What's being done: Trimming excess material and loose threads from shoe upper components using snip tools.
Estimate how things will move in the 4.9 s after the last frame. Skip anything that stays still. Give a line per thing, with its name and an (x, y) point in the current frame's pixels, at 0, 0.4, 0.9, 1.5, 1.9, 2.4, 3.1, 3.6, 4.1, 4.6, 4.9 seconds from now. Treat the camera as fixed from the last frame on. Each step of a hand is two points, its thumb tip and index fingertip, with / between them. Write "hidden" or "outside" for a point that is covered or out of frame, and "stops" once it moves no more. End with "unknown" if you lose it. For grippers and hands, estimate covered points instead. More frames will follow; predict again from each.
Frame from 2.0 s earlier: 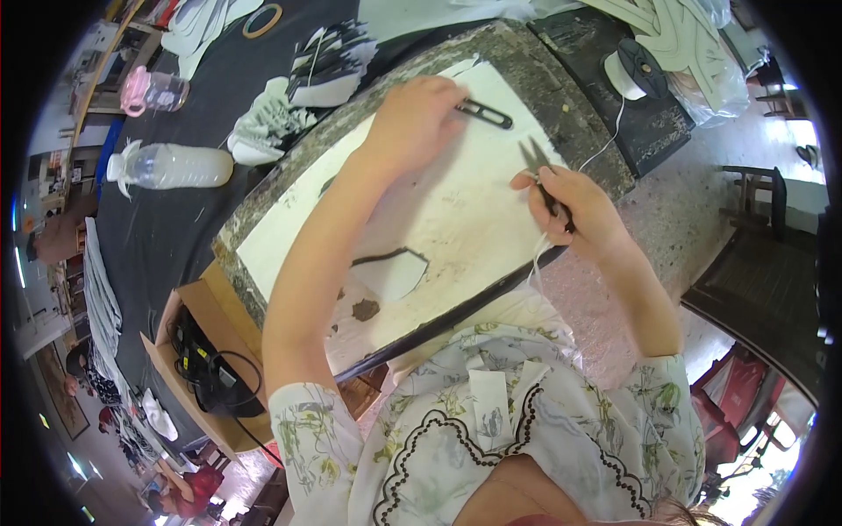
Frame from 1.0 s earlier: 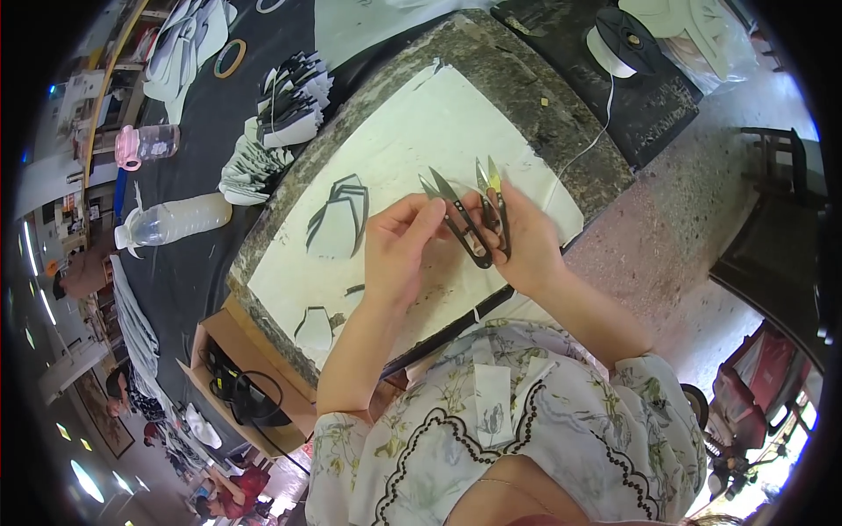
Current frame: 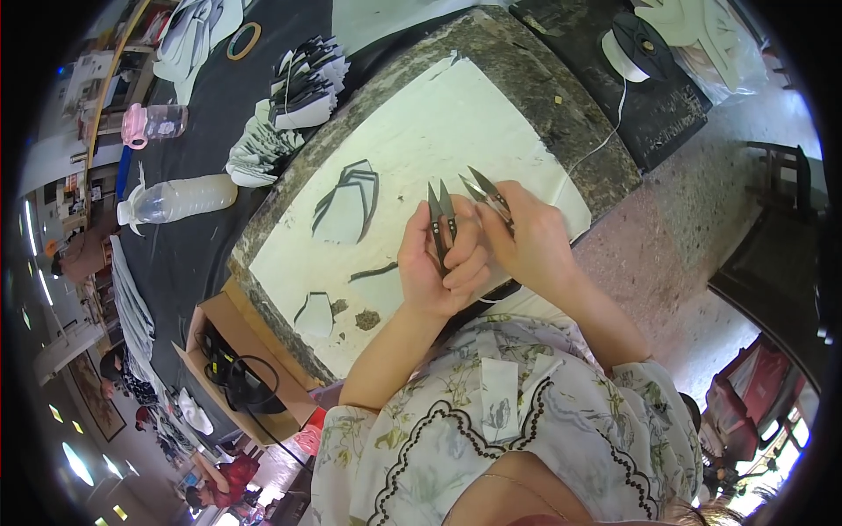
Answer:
black thread snips: (442, 226) (439, 225) (452, 212) (434, 234) (404, 116) (392, 115) stops
black thread snips: (492, 199) (492, 201) (502, 177) (453, 115) (468, 144) (421, 266) (434, 270) (472, 218) (417, 281) (418, 294) (390, 279)
grey shoe upper piece with dark edge: (376, 288) (376, 288) (376, 288) (376, 288) (376, 288) (376, 288) (376, 288) (376, 288) (376, 288) (376, 288) (394, 313)
thin white tape strip: (566, 178) (567, 174) (571, 171) (492, 174) (538, 237) (463, 318) (414, 288) (481, 288) (394, 304) (410, 317) (464, 310)
left hand: (423, 202)/(464, 209) (421, 204)/(456, 207) (452, 205)/(464, 195) (427, 222)/(434, 208) (402, 117)/(396, 106) (407, 274)/(409, 272) (412, 289)/(415, 291) (372, 277)/(363, 272) (393, 306)/(397, 305) (405, 321)/(399, 319) (418, 322)/(404, 309)
right hand: (481, 210)/(497, 198) (485, 209)/(496, 196) (496, 185)/(486, 196) (450, 107)/(459, 108) (473, 134)/(477, 140) (412, 280)/(419, 268) (413, 276)/(422, 281) (450, 246)/(450, 251) (414, 306)/(414, 305) (407, 307)/(420, 303) (390, 286)/(401, 277)

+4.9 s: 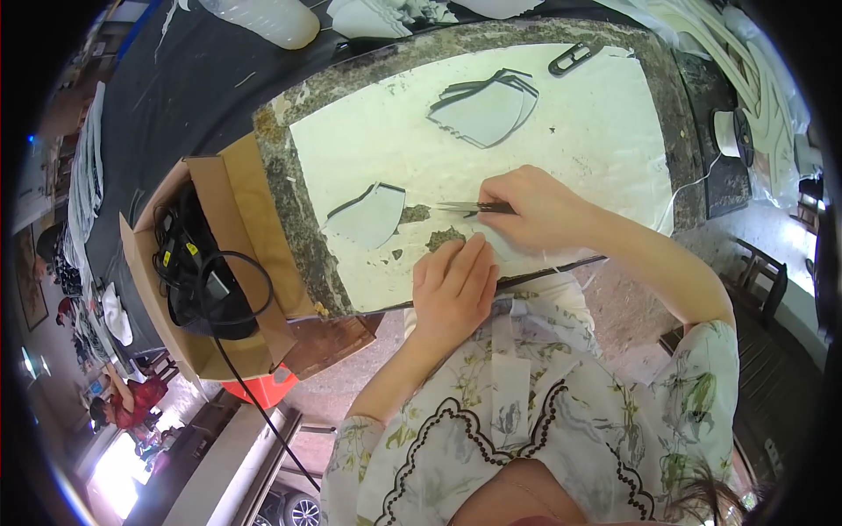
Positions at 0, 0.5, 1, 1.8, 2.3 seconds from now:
black thread snips: (484, 208) (473, 207) (526, 188) (535, 200) (538, 193)
grey shoe upper piece with dark edge: (497, 245) (490, 244) (507, 235) (516, 240) (516, 235)
thin white tape strip: (559, 268) (559, 267) (590, 281) (587, 274) (586, 270)
left hand: (486, 268)/(487, 247) (473, 258)/(473, 240) (482, 253)/(473, 220) (492, 254)/(506, 217) (490, 261)/(518, 215)
right hand: (485, 215)/(495, 211) (478, 217)/(491, 217) (523, 209)/(538, 222) (542, 213)/(555, 229) (538, 202)/(554, 208)

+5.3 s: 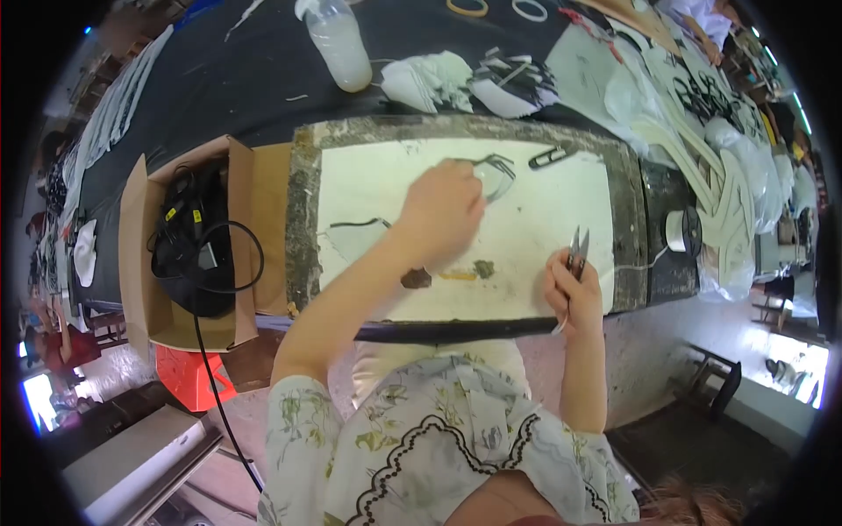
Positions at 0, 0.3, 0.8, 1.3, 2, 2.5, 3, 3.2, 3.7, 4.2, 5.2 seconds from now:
black thread snips: (578, 256) (586, 255) (518, 220) (512, 231) (511, 261) (467, 257) (497, 254) (497, 257) (476, 260) (467, 262) (492, 272)
grey shoe upper piece with dark edge: (484, 180) (471, 237) (460, 254) (450, 215) (474, 293) (467, 297) stops
thin white tape strip: (560, 325) (560, 319) (602, 283) (598, 282) (586, 292) (569, 285) (585, 276) (586, 276) stops
left hand: (481, 206)/(477, 195) (464, 281)/(475, 265) (461, 301)/(469, 286) (433, 222)/(430, 221) (457, 321)/(460, 302) (450, 318)/(451, 298) (450, 305)/(450, 279) (450, 304)/(454, 280) (450, 306)/(452, 282) (448, 306)/(452, 286) (453, 302)/(456, 275)
right hand: (553, 260)/(547, 257) (556, 255)/(555, 263) (506, 218)/(498, 227) (504, 231)/(497, 244) (495, 272)/(497, 280) (461, 270)/(471, 279) (488, 264)/(501, 277) (486, 265)/(498, 280) (471, 274)/(475, 273) (465, 272)/(473, 274) (491, 284)/(501, 284)

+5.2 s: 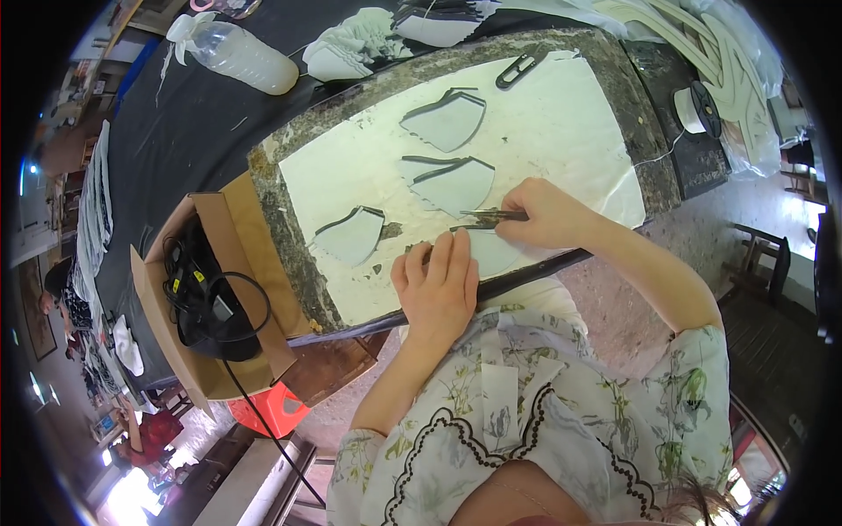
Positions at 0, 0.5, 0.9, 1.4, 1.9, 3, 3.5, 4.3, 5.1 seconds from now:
black thread snips: (500, 216) (500, 220) (508, 219) (511, 215) (554, 168) (526, 235) (542, 233) (559, 215) (520, 229)
grey shoe upper piece with dark edge: (489, 252) (489, 255) (493, 256) (493, 254) (493, 250) (497, 250) (504, 252) (345, 233) (340, 237)
grey shoe upper piece with dark edge: (454, 185) (454, 185) (454, 185) (454, 185) (454, 185) (454, 185) (454, 185) (454, 185) (477, 238)
thin white tape strip: (608, 197) (614, 196) (620, 194) (621, 192) (544, 233) (606, 222) (613, 221) (627, 203) (604, 210)
left hand: (468, 263)/(461, 234) (470, 265)/(463, 234) (475, 269)/(481, 236) (473, 273)/(493, 233) (481, 274)/(498, 231) (483, 273)/(495, 234) (506, 275)/(506, 233) (356, 251)/(338, 230) (462, 267)/(472, 249)
right hand: (503, 230)/(515, 225) (505, 233)/(515, 228) (513, 234)/(523, 227) (514, 226)/(527, 220) (550, 181)/(561, 160) (523, 244)/(538, 237) (536, 239)/(550, 230) (559, 220)/(559, 208) (499, 252)/(502, 266)

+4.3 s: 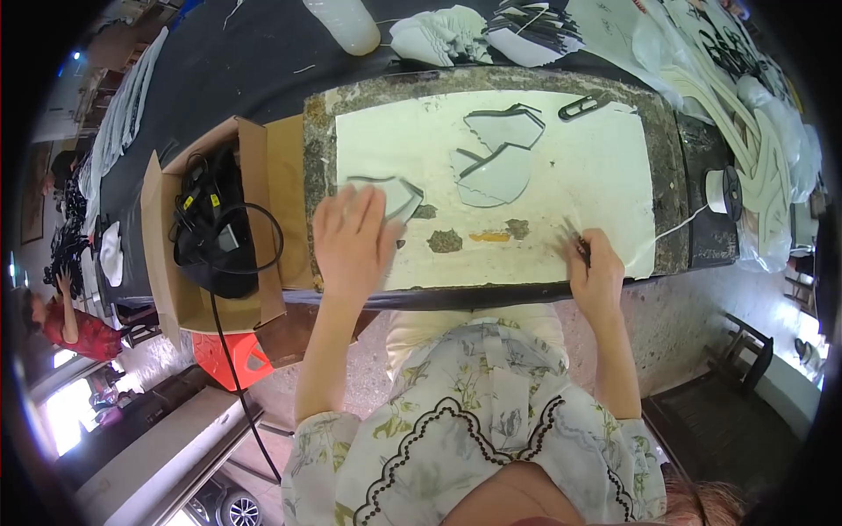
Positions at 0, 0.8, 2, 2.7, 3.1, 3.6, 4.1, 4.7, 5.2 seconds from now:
black thread snips: (579, 245) (546, 242) (493, 220) (530, 215) (534, 227) (531, 235) (529, 234) (541, 234) (538, 228)
grey shoe upper piece with dark edge: (497, 174) (504, 241) (497, 262) (510, 256) (508, 260) stops
thin white tape strip: (642, 250) (624, 247) (607, 251) (641, 244) (637, 247) stops
left hand: (388, 219)/(378, 194) (481, 264)/(497, 250) (489, 283)/(488, 262) (486, 265)/(488, 231) (486, 265)/(491, 232) (486, 264)/(495, 232) (486, 271)/(506, 239) (487, 271)/(520, 243) (492, 271)/(530, 243)
right hand: (577, 248)/(581, 238) (522, 258)/(521, 272) (489, 229)/(503, 233) (525, 230)/(538, 243) (530, 244)/(542, 254) (531, 248)/(540, 260) (535, 248)/(542, 262) (544, 245)/(556, 251) (541, 235)/(552, 233)

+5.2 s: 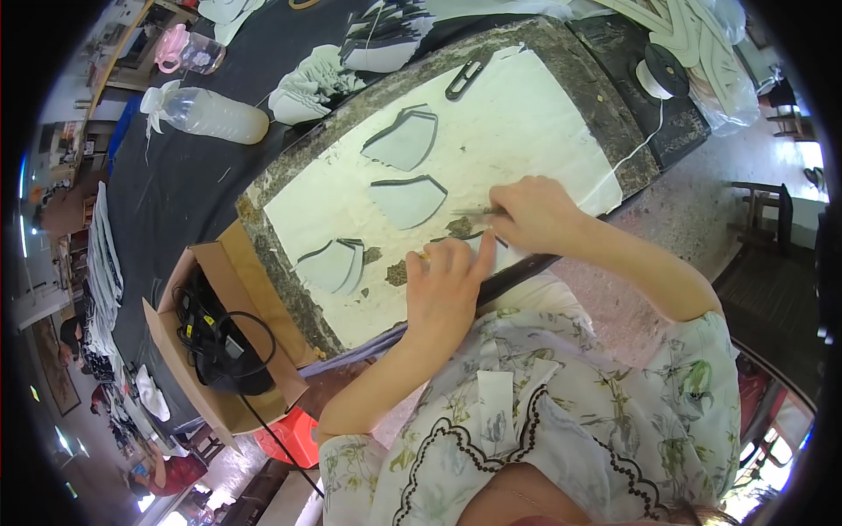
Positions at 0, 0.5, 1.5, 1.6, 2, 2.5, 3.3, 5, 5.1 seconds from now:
black thread snips: (488, 213) (523, 241) (529, 208) (530, 200) (472, 316) (528, 207) (480, 209) (477, 226) (478, 227)
grey shoe upper piece with dark edge: (480, 258) (484, 255) (481, 264) (463, 266) (334, 263) (314, 274) stops
grey shoe upper piece with dark edge: (407, 201) (407, 201) (407, 201) (407, 201) (407, 201) (419, 191) (474, 251) (474, 258) (474, 259)
thin white tape strip: (599, 185) (578, 213) (600, 184) (607, 175) (578, 175) (563, 175) (576, 168) (579, 174) (580, 174)
left hand: (463, 275)/(484, 234) (463, 273)/(478, 234) (472, 290)/(480, 256) (450, 289)/(457, 265) (363, 274)/(337, 256) (418, 210)/(409, 192) (476, 286)/(463, 265) (456, 276)/(454, 236) (456, 275)/(454, 235)
right hand: (493, 220)/(505, 211) (530, 255)/(546, 243) (541, 211)/(531, 195) (539, 210)/(528, 194) (490, 297)/(463, 302) (503, 222)/(498, 228) (473, 227)/(485, 237) (489, 238)/(502, 247) (489, 238)/(501, 247)

